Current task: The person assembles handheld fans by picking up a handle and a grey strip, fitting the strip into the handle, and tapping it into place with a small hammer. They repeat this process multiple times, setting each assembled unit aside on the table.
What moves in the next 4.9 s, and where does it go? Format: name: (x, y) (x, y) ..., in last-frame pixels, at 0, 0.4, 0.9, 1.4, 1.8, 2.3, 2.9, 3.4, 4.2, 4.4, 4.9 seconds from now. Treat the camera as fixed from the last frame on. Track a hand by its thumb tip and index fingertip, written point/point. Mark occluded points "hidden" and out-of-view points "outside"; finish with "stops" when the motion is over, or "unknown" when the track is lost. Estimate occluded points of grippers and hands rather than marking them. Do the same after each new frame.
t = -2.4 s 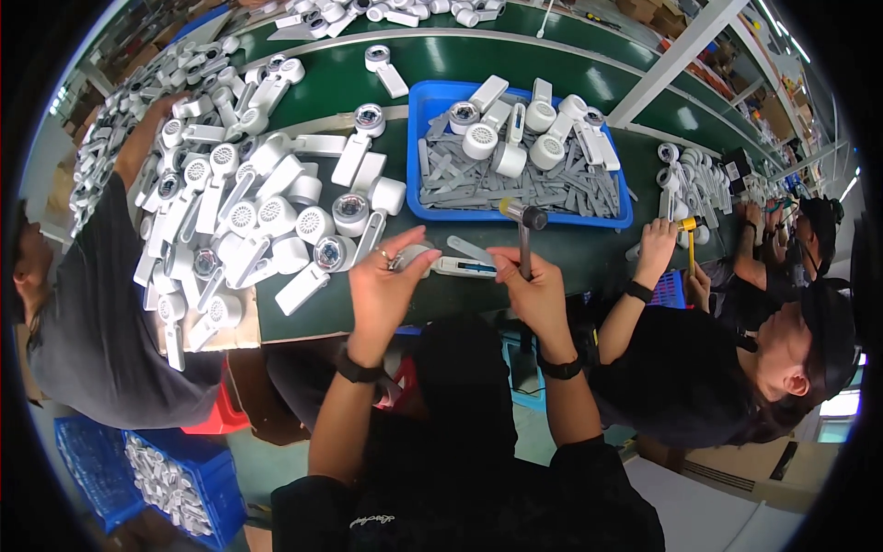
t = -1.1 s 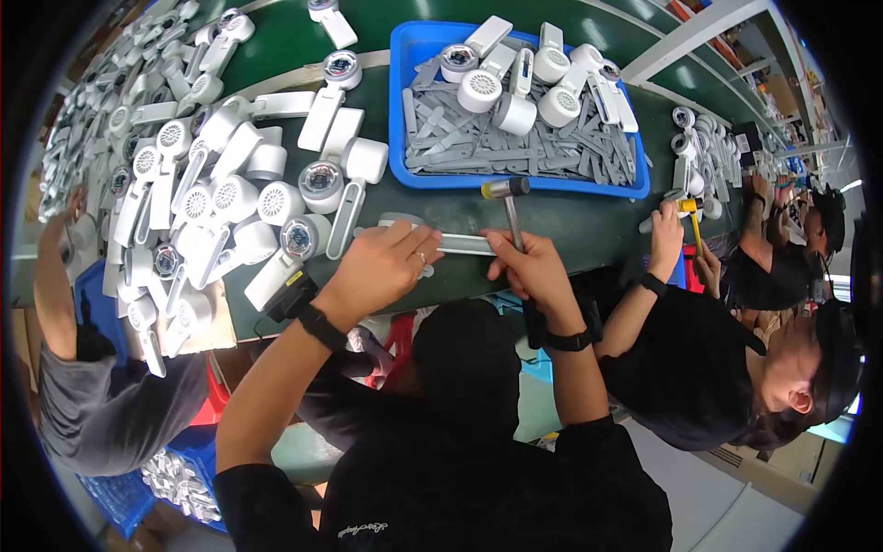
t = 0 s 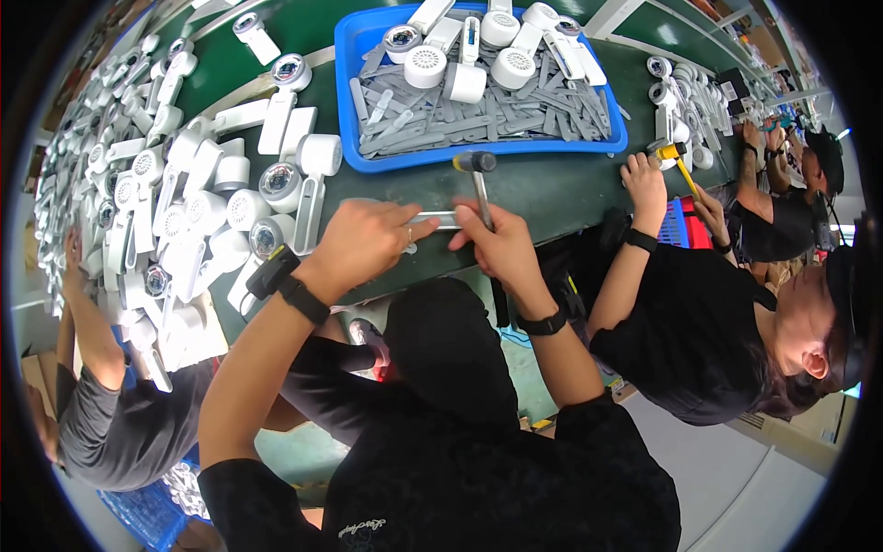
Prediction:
small hammer with yellow and black head: (484, 204) (510, 246) (485, 244) (457, 244) (462, 238) (486, 243) (473, 202) (510, 209) (449, 208) (480, 209) (487, 227)
white handheld fan: (407, 221) (408, 221) (408, 215) (403, 218) (398, 218) (400, 219) (394, 226) (380, 220) stops
grey plastic strip: hidden hidden hidden hidden hidden hidden hidden hidden (380, 231) (402, 221) (410, 244)
left hand: (398, 240)/(432, 224) (393, 238)/(432, 221) (397, 236)/(434, 213) (392, 237)/(389, 210) (388, 232)/(387, 213) (387, 232)/(388, 213) (378, 268)/(372, 212) (364, 240)/(351, 175) (361, 210)/(383, 166) (371, 224)/(391, 195) (376, 247)/(383, 223)
right hand: (468, 208)/(457, 207) (503, 258)/(487, 234) (486, 251)/(478, 223) (460, 259)/(454, 227) (459, 256)/(454, 229) (492, 256)/(486, 230) (451, 212)/(448, 208) (483, 217)/(478, 208) (413, 240)/(420, 228) (441, 222)/(448, 214) (445, 249)/(440, 231)

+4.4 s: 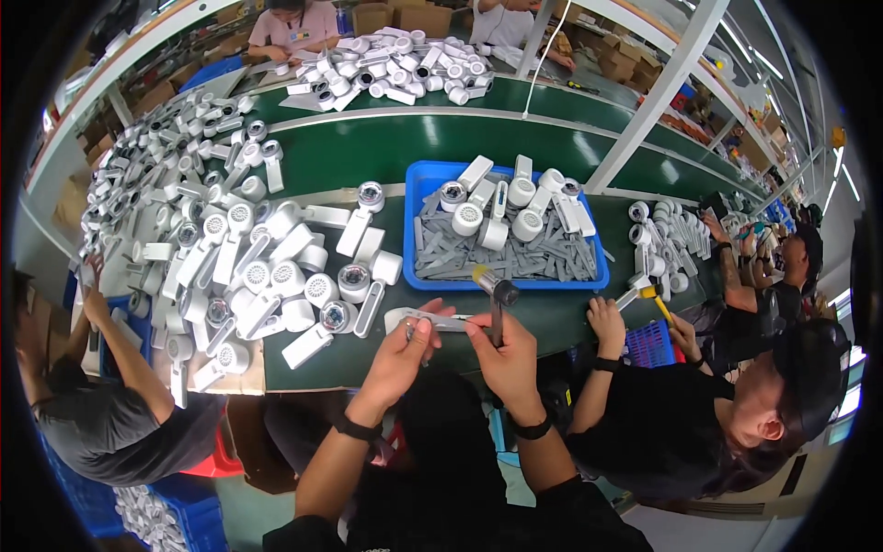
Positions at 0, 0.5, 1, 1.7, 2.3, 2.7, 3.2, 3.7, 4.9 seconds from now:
small hammer with yellow and black head: (497, 320) (500, 333) (512, 309) (486, 311) (487, 314) (486, 318) (504, 330) (507, 348) (468, 341)
left hand: (425, 320)/(437, 305) (424, 336)/(430, 323) (426, 337)/(418, 311) (425, 331)/(427, 310) (428, 336)/(430, 316) (438, 330)/(445, 317) (445, 332)/(445, 326) (446, 330)/(442, 328) (427, 333)/(424, 316)
right hand: (470, 327)/(475, 322) (470, 345)/(468, 333) (489, 315)/(488, 315) (468, 326)/(464, 323) (470, 322)/(464, 324) (468, 322)/(460, 325) (506, 328)/(487, 324) (498, 354)/(488, 342) (475, 348)/(462, 350)

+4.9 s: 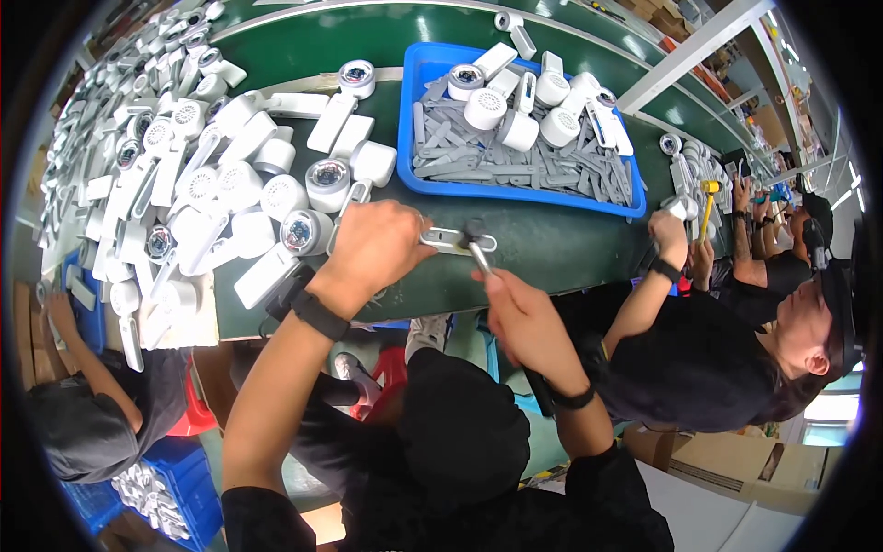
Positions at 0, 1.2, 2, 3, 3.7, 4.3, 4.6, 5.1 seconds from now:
small hammer with yellow and black head: (486, 266) (521, 240) (505, 243) (507, 244) (540, 228) (527, 232) stops
white handheld fan: (430, 237) (106, 159) hidden hidden hidden hidden hidden hidden
white handheld fan: (477, 72) (477, 72) (477, 72) (465, 64) (422, 263) (425, 255) stops
white handheld fan: (363, 184) (363, 184) (363, 184) (363, 184) (363, 184) (370, 173) (364, 156) (346, 147)
white handheld fan: (337, 166) (337, 166) (337, 166) (337, 166) (337, 166) (340, 157) (335, 140) (330, 118)
left hand: (427, 252)/(423, 229) (97, 141)/(95, 155) (132, 122)/(149, 123) (461, 74)/(439, 55) (399, 253)/(388, 239) (368, 201)/(373, 152) (346, 175)/(366, 131) (262, 239)/(236, 223)
right hand: (497, 277)/(475, 278) (524, 249)/(502, 253) (506, 249)/(487, 257) (495, 256)/(499, 267) (507, 245)/(528, 243) (489, 260)/(517, 247) stops

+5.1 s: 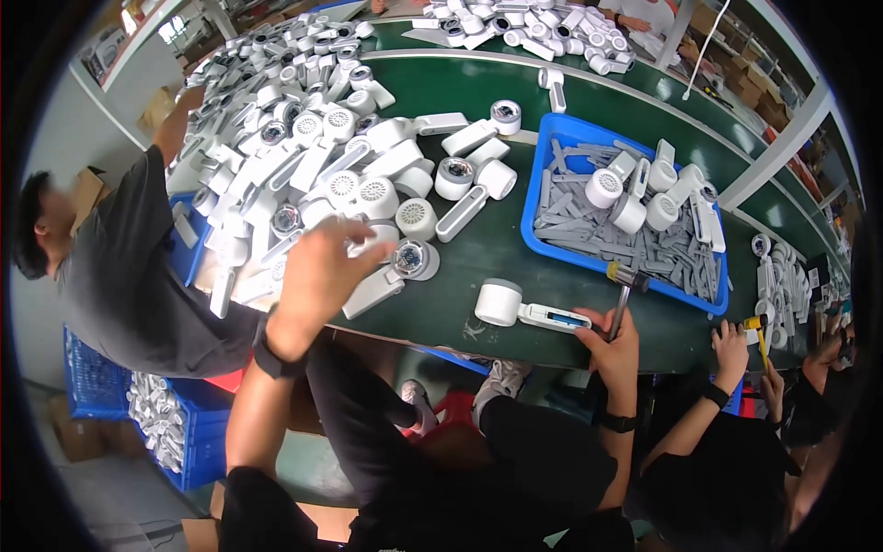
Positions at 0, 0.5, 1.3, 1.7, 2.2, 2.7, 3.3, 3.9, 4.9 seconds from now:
small hammer with yellow and black head: (620, 309) (620, 312) (608, 319) (605, 318) (601, 339) (628, 313) (618, 315) (612, 319) (643, 302)
white handheld fan: (395, 275) (368, 228) hidden hidden hidden hidden hidden hidden hidden
grey plastic strip: hidden hidden hidden hidden (538, 324) (527, 165) (539, 161) hidden hidden
left hand: (387, 252)/(366, 231) (349, 277)/(327, 249) (298, 87)/(283, 77) (428, 314)/(450, 259) (543, 308)/(557, 293) (533, 176)/(535, 155) (553, 172)/(546, 163) (548, 144)/(530, 139) (105, 167)/(122, 166)
right hand: (581, 331)/(607, 323) (581, 335)/(607, 327) (566, 339)/(599, 336) (567, 336)/(599, 335) (580, 350)/(579, 326) (611, 318)/(600, 311) (605, 322)/(594, 316) (599, 325)/(589, 318) (623, 315)/(613, 307)

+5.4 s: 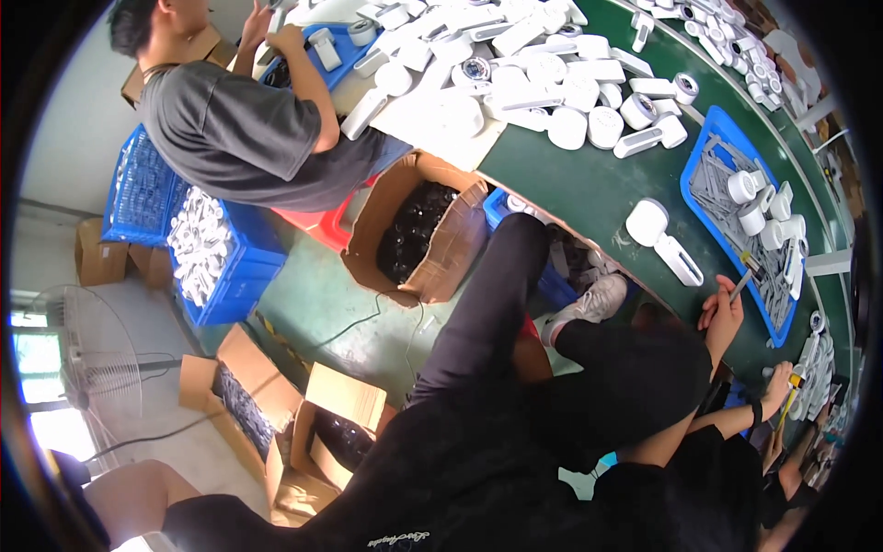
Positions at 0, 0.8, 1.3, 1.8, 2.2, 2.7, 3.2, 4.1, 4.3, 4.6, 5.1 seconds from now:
small hammer with yellow and black head: (740, 286) (727, 278) (739, 304) (729, 300) (708, 283) (701, 280) (704, 281) (701, 287) (692, 285) stops
grey plastic strip: hidden (138, 348) (688, 257) (685, 272) (674, 250) (671, 254) (673, 257) (672, 260) (670, 262) (672, 260) (668, 252)
right hand: (723, 285)/(718, 275) (712, 282)/(707, 272) (712, 296)/(714, 272) (702, 289)/(699, 281) (686, 274)/(684, 265) (681, 276)/(678, 269) (693, 271)/(673, 266) (677, 276)/(684, 268) (666, 279)/(677, 269) (676, 280)/(684, 271) (679, 269)/(674, 263)

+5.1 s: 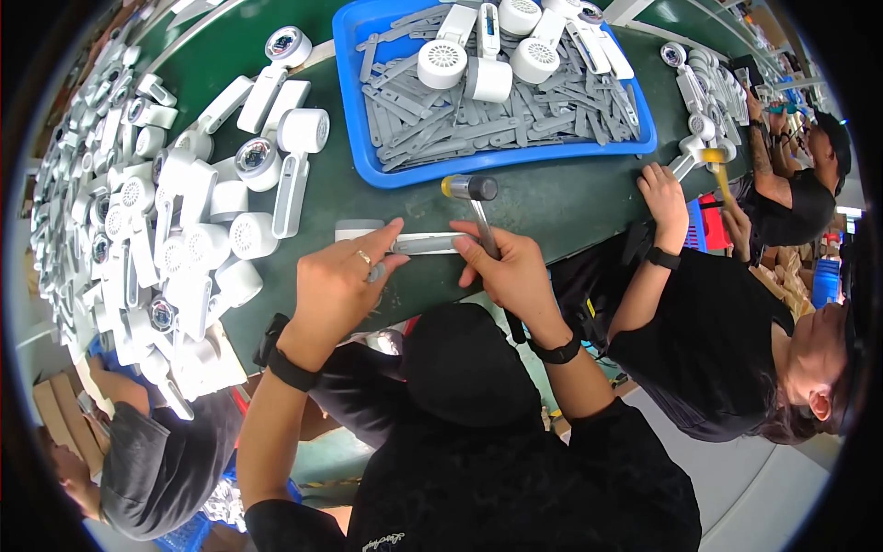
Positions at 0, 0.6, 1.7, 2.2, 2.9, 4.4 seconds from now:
small hammer with yellow and black head: (484, 228) (488, 233) (480, 228) (494, 222) (526, 267) (472, 217)
grey plastic strip: (429, 244) (433, 242) (431, 244) (436, 241) (447, 239) (441, 235)
left hand: (398, 260)/(400, 228) (398, 256)/(390, 203) (397, 260)/(404, 239) (388, 260)/(401, 237) (395, 260)/(433, 235) (411, 246)/(418, 225)
right hand: (458, 241)/(452, 228) (466, 245)/(458, 232) (462, 244)/(454, 234) (467, 232)/(456, 232) (530, 276)/(509, 248) (452, 248)/(459, 224)

